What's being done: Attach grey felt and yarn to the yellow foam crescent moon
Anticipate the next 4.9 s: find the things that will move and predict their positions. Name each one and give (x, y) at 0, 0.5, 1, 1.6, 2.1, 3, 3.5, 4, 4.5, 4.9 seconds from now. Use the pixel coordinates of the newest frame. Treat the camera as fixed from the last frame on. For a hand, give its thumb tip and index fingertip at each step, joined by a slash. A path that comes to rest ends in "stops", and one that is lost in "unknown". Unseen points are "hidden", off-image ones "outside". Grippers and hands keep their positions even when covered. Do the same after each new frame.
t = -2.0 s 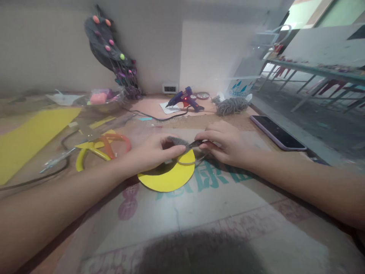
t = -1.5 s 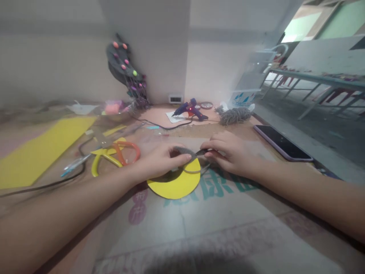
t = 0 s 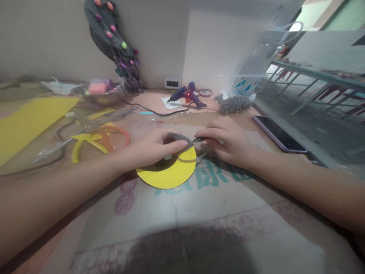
small thread snips: (200, 139) (199, 141) (198, 142) (200, 140) (198, 143) (207, 142) (210, 138) (209, 138) (207, 125) (201, 136)
right hand: (203, 141)/(195, 137) (203, 143)/(196, 139) (201, 143)/(195, 140) (202, 142)/(196, 139) (201, 144)/(195, 141) (191, 146)/(193, 151) (191, 143)/(194, 149) (188, 143)/(194, 148) (208, 129)/(197, 128) (203, 140)/(192, 133)

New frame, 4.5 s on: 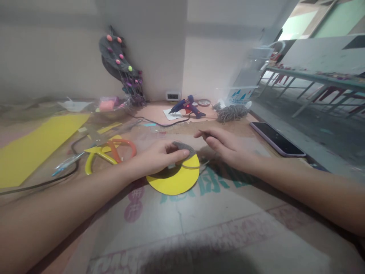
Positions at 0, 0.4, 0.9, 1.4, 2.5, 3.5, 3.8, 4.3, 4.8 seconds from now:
small thread snips: (205, 135) (200, 145) (200, 150) (199, 150) (202, 148) (199, 152) (199, 152) (201, 148) (201, 144)
right hand: (206, 138)/(197, 137) (202, 148)/(192, 142) (204, 151)/(194, 147) (203, 153)/(194, 148) (204, 150)/(195, 146) (202, 155)/(193, 150) (202, 155)/(193, 151) (204, 151)/(194, 146) (203, 147)/(196, 141)

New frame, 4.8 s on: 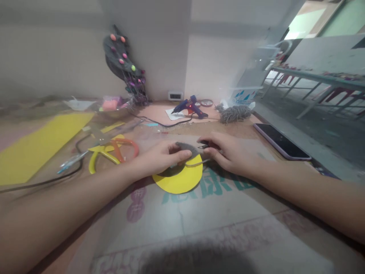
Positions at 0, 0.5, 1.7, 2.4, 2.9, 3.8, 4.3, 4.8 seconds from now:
yellow foam crescent moon: (184, 180) (187, 172) (184, 176) (188, 180) (188, 167) (161, 115) (157, 107) (160, 104)
blue hot glue gun: (189, 106) (189, 106) (189, 106) (189, 106) (189, 105) (235, 58) (230, 76) (220, 79)
small thread snips: (204, 146) (203, 137) (201, 136) (164, 115) (136, 134) hidden hidden hidden
grey yarn strand: (197, 164) (197, 164) (197, 164) (197, 164) (197, 164) (179, 98) (168, 81) (169, 79)
left hand: (193, 155)/(188, 162) (194, 149)/(188, 156) (188, 153)/(189, 156) (192, 158)/(190, 160) (190, 142)/(185, 151) (159, 84)/(152, 99) (150, 67)/(149, 84) (152, 63)/(155, 81)
right hand: (206, 149)/(199, 143) (204, 147)/(195, 136) (203, 142)/(201, 133) (159, 123)/(156, 121) (189, 110)/(192, 106) (224, 67)/(217, 79) (214, 84)/(208, 102) (205, 86)/(207, 107)

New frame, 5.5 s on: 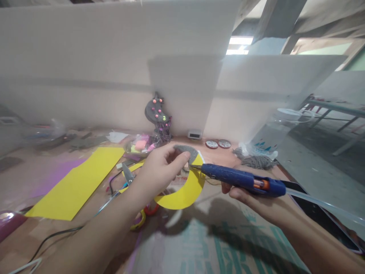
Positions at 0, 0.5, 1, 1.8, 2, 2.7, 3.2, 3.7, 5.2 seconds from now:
yellow foam crescent moon: (189, 191) (189, 190) (189, 191) (190, 191) (190, 191) (191, 192) (190, 193) (190, 193) (183, 209)
blue hot glue gun: (242, 180) (242, 177) (243, 176) (244, 173) (245, 173) (246, 173) (246, 172) (246, 170) (208, 149)
grey yarn strand: (207, 180) (207, 180) (207, 179) (200, 172) (200, 172) (200, 171) (200, 171) (200, 171) (200, 184)
left hand: (190, 153)/(183, 165) (189, 153)/(183, 163) (189, 153)/(183, 164) (188, 154)/(182, 165) (189, 154)/(183, 165) (189, 153)/(184, 165) (188, 154)/(183, 165) (189, 154)/(182, 166) (190, 170)/(186, 180)
right hand: (223, 189)/(229, 192) (225, 185)/(232, 190) (226, 185)/(235, 190) (227, 181)/(237, 188) (228, 180)/(237, 186) (228, 180)/(233, 182) (228, 179)/(224, 172) (230, 178)/(226, 171) (206, 155)/(209, 155)

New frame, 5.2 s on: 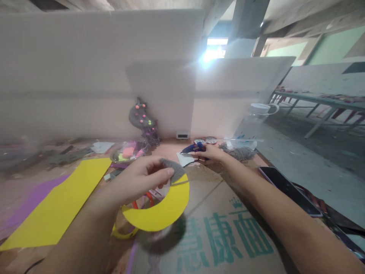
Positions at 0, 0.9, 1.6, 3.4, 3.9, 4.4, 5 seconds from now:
yellow foam crescent moon: (171, 208) (182, 194) (185, 212) (138, 213) (151, 213) (163, 214) (189, 202)
grey yarn strand: (185, 182) (195, 168) (199, 164) (186, 164) (280, 162) (210, 203) (204, 177)
left hand: (174, 170)/(172, 180) (178, 160)/(177, 167) (186, 172)/(184, 178) (143, 159)/(150, 166) (162, 163)/(172, 168) (171, 166)/(181, 160) (186, 171)/(188, 173)
right hand: (194, 153)/(197, 152) (203, 162)/(203, 166) (204, 158)/(202, 162) (231, 155)/(233, 155) (319, 124)/(294, 135) unknown

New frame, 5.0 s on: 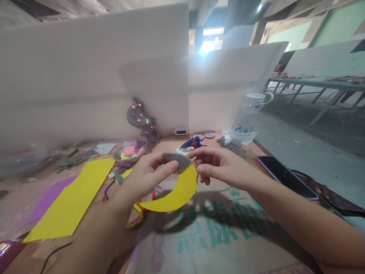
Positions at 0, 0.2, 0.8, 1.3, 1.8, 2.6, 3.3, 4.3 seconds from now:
yellow foam crescent moon: (182, 190) (185, 190) (173, 163) (167, 159) (167, 159) (172, 167) stops
blue hot glue gun: (193, 142) (193, 142) (193, 142) (195, 143) (196, 139) (226, 144) (217, 148) (216, 148)
grey yarn strand: (196, 167) (196, 165) (194, 175) (190, 181) (187, 179) stops
left hand: (179, 163)/(182, 165) (180, 164)/(182, 166) (171, 149)/(170, 147) (160, 142)/(160, 142) (159, 143)/(161, 142) (166, 147)/(166, 149) stops
right hand: (192, 170)/(185, 160) (191, 170)/(193, 170) (201, 168)/(203, 171) (203, 150)/(200, 144) (195, 144)/(199, 147) (208, 155)/(209, 152) (205, 160)/(206, 159) (202, 159)/(203, 154)

